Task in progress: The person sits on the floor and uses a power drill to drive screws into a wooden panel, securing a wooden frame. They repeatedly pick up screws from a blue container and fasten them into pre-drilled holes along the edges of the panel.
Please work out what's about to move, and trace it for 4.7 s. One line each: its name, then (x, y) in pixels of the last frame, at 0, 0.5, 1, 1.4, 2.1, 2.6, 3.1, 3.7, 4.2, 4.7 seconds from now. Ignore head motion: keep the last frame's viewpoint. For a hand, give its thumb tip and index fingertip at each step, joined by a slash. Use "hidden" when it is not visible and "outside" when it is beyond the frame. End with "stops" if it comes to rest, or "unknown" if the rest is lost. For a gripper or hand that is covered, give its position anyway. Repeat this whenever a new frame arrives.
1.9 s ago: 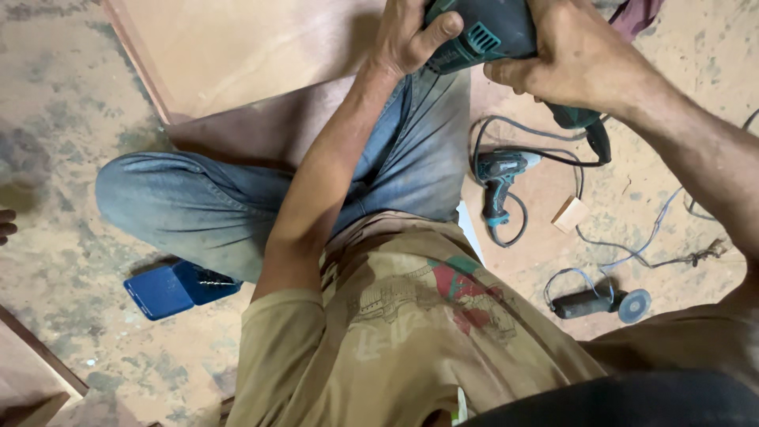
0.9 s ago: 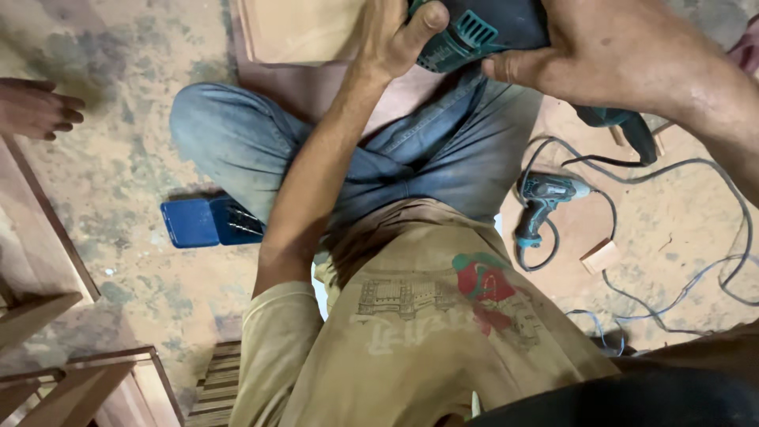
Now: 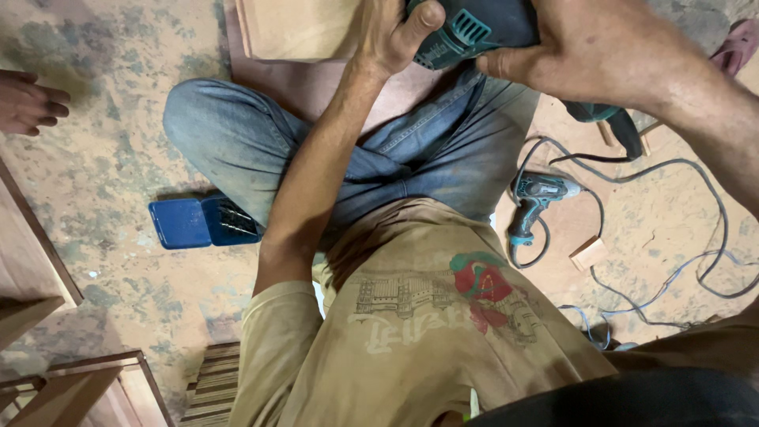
large teal corded drill: (492, 30) (480, 33) (477, 31) (466, 35) (462, 31) (347, 11) (291, 5) stops
left hand: (431, 29)/(423, 12) (431, 35)/(422, 10) (427, 32)/(420, 6) (420, 41)/(418, 7) (418, 39)/outside (286, 29)/outside (241, 21)/outside (244, 24)/outside (245, 28)/outside (247, 35)/outside
right hand: (489, 70)/(514, 19) (486, 81)/(519, 27) (484, 78)/(512, 25) (474, 83)/outside (468, 82)/outside (377, 62)/(417, 5) (305, 53)/outside (305, 50)/outside (307, 53)/outside (315, 56)/outside

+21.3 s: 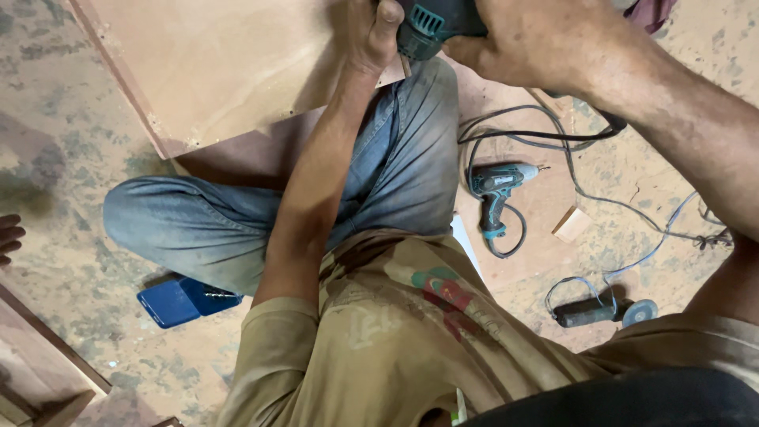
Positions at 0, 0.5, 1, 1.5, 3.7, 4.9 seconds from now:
large teal corded drill: (441, 19) (439, 20) (449, 9) (475, 114) (483, 95) (469, 74)
teal Makita impact driver: (497, 185) (497, 185) (497, 185) (497, 185) (497, 185) (417, 140)
right hand: (449, 54)/(478, 10) (454, 57)/(475, 2) (490, 91)/outside (487, 170)/(535, 85) (504, 182)/(538, 158) (411, 176)/(411, 138)

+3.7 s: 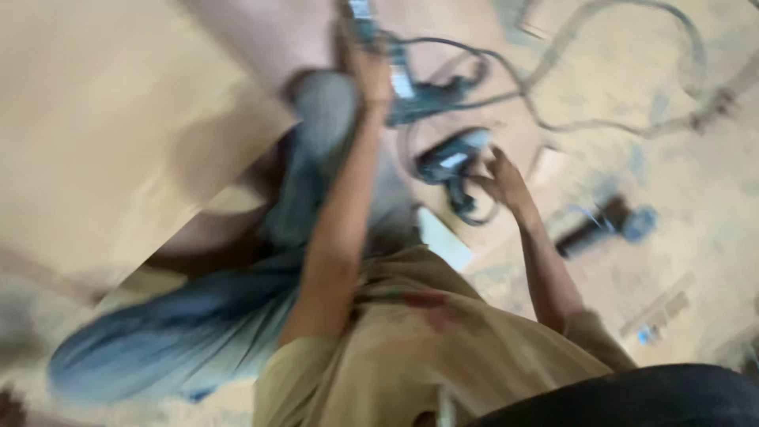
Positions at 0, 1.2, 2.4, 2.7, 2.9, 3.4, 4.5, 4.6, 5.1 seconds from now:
large teal corded drill: (400, 83) (372, 71) stops
teal Makita impact driver: (452, 160) (347, 164) (261, 146) (252, 155) (266, 160) (274, 161) (263, 154) (269, 158) (442, 164)
wooden panel with frame: (113, 125) (113, 125) (113, 125) (113, 125) (113, 125) (113, 125) (23, 95) (24, 101) (146, 181)
small screws: hidden hidden hidden hidden hidden hidden outside outside (267, 171)
left hand: outside (137, 269)/(109, 255) (223, 336)/(214, 332) (214, 332)/(208, 333) (208, 340)/(201, 339) (222, 339)/(210, 331) outside outside (262, 170)/(255, 157)
right hand: (458, 166)/(488, 124) (353, 211)/(334, 174) (270, 193)/(245, 171) (265, 197)/(247, 173) (272, 199)/(253, 177) (286, 205)/(274, 177) (270, 182)/(260, 156) (281, 190)/(258, 157) (398, 216)/(397, 195)

